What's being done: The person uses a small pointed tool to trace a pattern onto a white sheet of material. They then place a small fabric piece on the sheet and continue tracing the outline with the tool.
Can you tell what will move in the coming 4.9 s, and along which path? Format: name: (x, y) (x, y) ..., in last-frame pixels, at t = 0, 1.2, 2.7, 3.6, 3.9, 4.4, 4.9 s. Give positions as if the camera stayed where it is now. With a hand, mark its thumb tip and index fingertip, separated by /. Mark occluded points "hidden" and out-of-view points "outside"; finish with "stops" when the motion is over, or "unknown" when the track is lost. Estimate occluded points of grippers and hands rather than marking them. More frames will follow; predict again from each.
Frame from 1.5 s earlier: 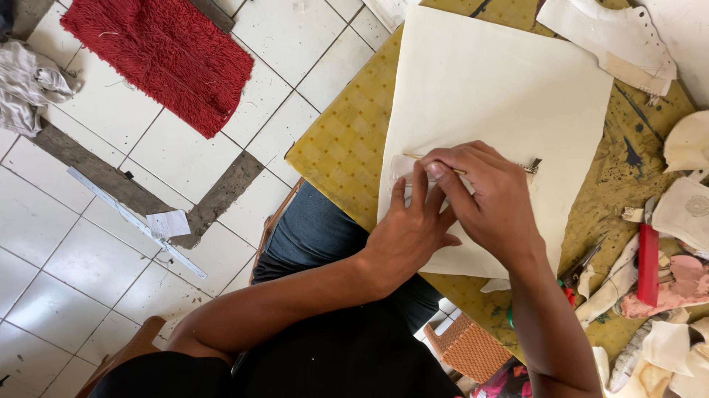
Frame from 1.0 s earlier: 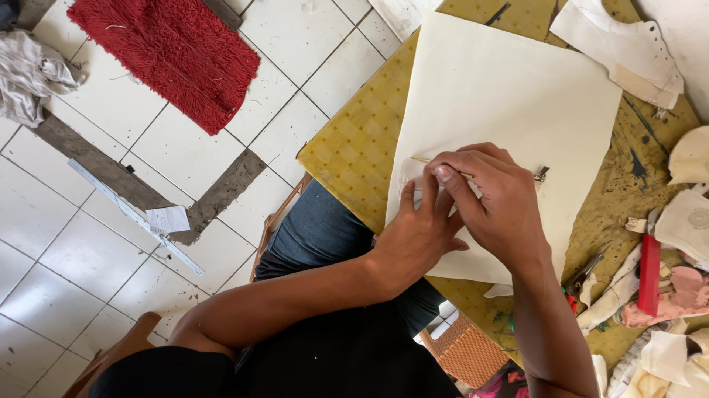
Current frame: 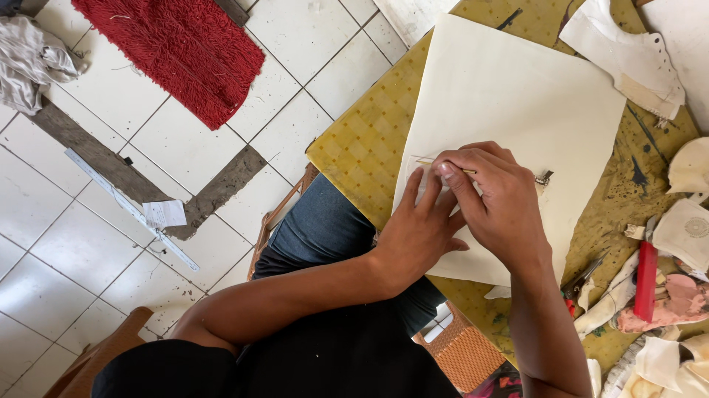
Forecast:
thin pointed tracing tool: (445, 166) (434, 162) (428, 171) (587, 249) (464, 225) (444, 211) (435, 214)
white shoe side panel with eyelets and dark frayed edge: (482, 188) (480, 188) (480, 188) (492, 196) stops
left hand: (465, 253)/(472, 204) (472, 255)/(475, 202) (473, 257)/(477, 203) (426, 190)/(459, 200) (433, 177)/(450, 194) (434, 196)/(443, 203) (432, 185)/(449, 193)
right hand: (449, 168)/(439, 174) (435, 162)/(423, 168) (424, 169)/(417, 178) (590, 240)/(552, 241) (473, 229)/(449, 229) (444, 210)/(425, 215) (446, 218)/(424, 224)

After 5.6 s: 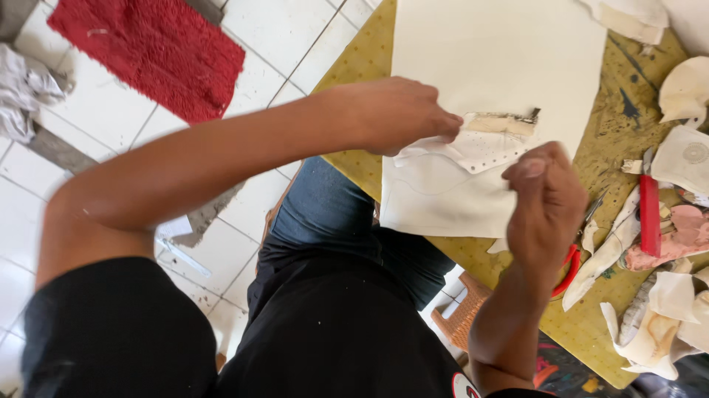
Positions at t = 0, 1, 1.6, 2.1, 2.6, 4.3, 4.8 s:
white shoe side panel with eyelets and dark frayed edge: (479, 144) (616, 322) (640, 323) (647, 325) (663, 81) (632, 1) (632, 1)
left hand: (412, 134)/(437, 145) (404, 132)/(402, 128) (416, 131)/(412, 130) (272, 323)/(235, 314) (184, 237)/(124, 245) (185, 183)/(179, 181) (207, 172)/(195, 168)
right hand: (539, 166)/(511, 197) (669, 374)/(697, 388) (697, 374)/outside outside outside (649, 303)/(655, 294) (606, 298)/(632, 285)

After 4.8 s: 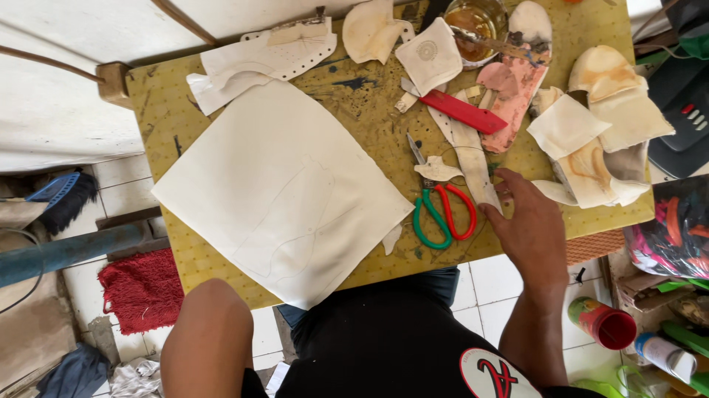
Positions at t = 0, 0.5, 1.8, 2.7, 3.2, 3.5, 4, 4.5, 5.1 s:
square fabric patch with round logo: (430, 56) (430, 56) (430, 56) (429, 115) (395, 186) (424, 181) stops
rounded cream fabric piece: (372, 31) (372, 31) (372, 31) (372, 31) (372, 31) (372, 31) (367, 26) (311, 190) (221, 213)
left hand: (224, 361)/(216, 366) (373, 390)/(413, 376) (435, 321)/(432, 325) (211, 263)/(212, 260) (255, 313)/(249, 297) (271, 304)/(279, 310) (230, 315)/(228, 310) (186, 282)/(183, 252) (201, 218)/(188, 207)
right hand: (484, 212)/(495, 179) (506, 207)/(502, 182) (446, 188)/(447, 171) (443, 131)/(452, 113) (421, 177)/(424, 167) (438, 143)/(440, 129) (352, 67)/(352, 48) (304, 180)/(294, 167) (344, 246)/(337, 225)

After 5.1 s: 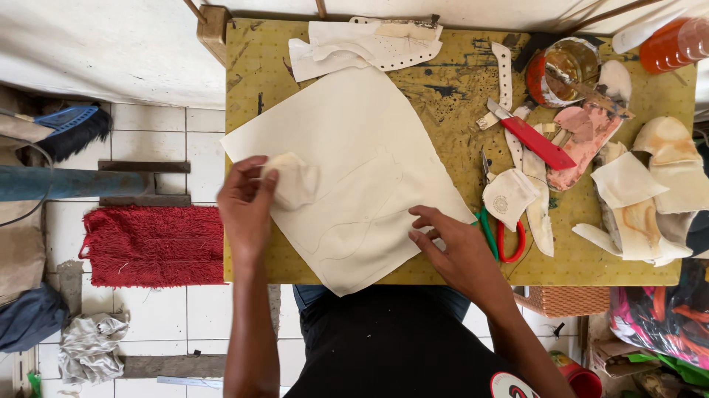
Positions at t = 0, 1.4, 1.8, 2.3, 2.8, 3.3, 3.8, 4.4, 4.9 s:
square fabric patch with round logo: (510, 197) (514, 191) (391, 163) (350, 121) stops
rounded cream fabric piece: (290, 180) (283, 173) (283, 178) (285, 179) (284, 176) (283, 173) (285, 171) (287, 170) (298, 168)
left hand: (278, 179)/(268, 165) (258, 176)/(256, 171) (259, 176)/(257, 170) (262, 181)/(252, 165) (265, 183)/(254, 170) (262, 193)/(248, 170) (288, 195)/(292, 189) (251, 178)/(246, 158) (252, 147)/(243, 140)
right hand: (415, 240)/(412, 219) (515, 220)/(517, 211) (425, 175)/(413, 165) (366, 123)/(361, 100) (310, 213)/(294, 196) (298, 234)/(278, 207) (298, 244)/(286, 210) (308, 227)/(300, 200) (311, 135)/(292, 117)

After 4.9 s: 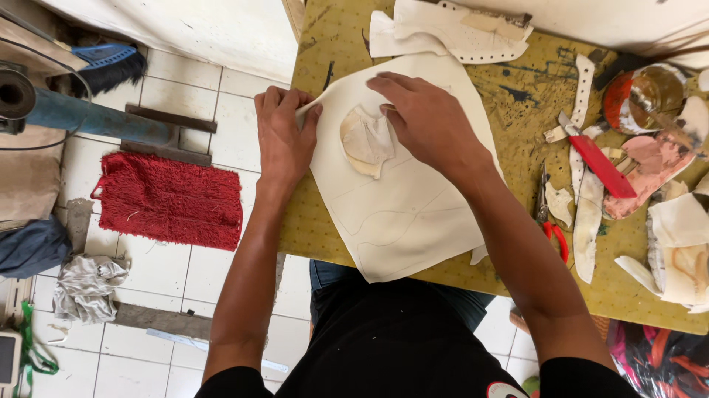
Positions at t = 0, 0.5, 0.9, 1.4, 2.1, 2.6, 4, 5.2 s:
large white sheet of material: (401, 164) (397, 164) (396, 164) (396, 166) (396, 168) (405, 167) (405, 168) (422, 166)
left hand: (317, 115)/(310, 106) (301, 105)/(299, 110) (296, 108)/(291, 117) (304, 109)/(294, 107) (305, 112)/(289, 92) (323, 132)/(290, 85) (286, 117)/(272, 90) (288, 160)/(285, 144)
right hand: (386, 113)/(371, 90) (372, 86)/(369, 91) (377, 82)/(376, 95) (375, 91)/(375, 95) (371, 99)/(369, 95) (327, 113)/(332, 113) (333, 203)/(322, 176) (362, 234)/(339, 213)

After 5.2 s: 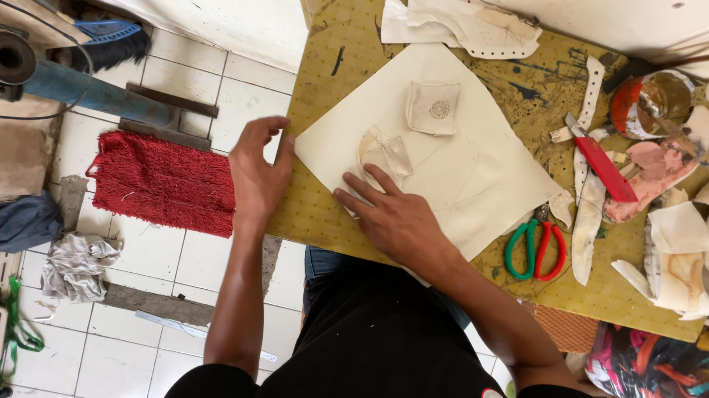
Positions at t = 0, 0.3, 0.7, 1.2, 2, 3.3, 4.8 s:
large white sheet of material: (428, 158) (437, 161) (453, 154) (480, 157) stops
rounded cream fabric piece: (383, 156) (383, 156) (383, 156) (437, 192) (416, 183) (479, 182) (483, 177)
left hand: (293, 143)/(292, 126) (322, 171)/(322, 151) (347, 196)/(345, 182) (370, 210)/(370, 187) (401, 218)/(411, 204) (426, 217)/(437, 201) (418, 208)/(439, 179)
right hand: (363, 223)/(341, 201) (482, 170)/(492, 142) (554, 131)/(555, 104) (423, 197)/(421, 172) (460, 201)/(457, 189) (457, 231)/(436, 214) (426, 240)/(426, 203)

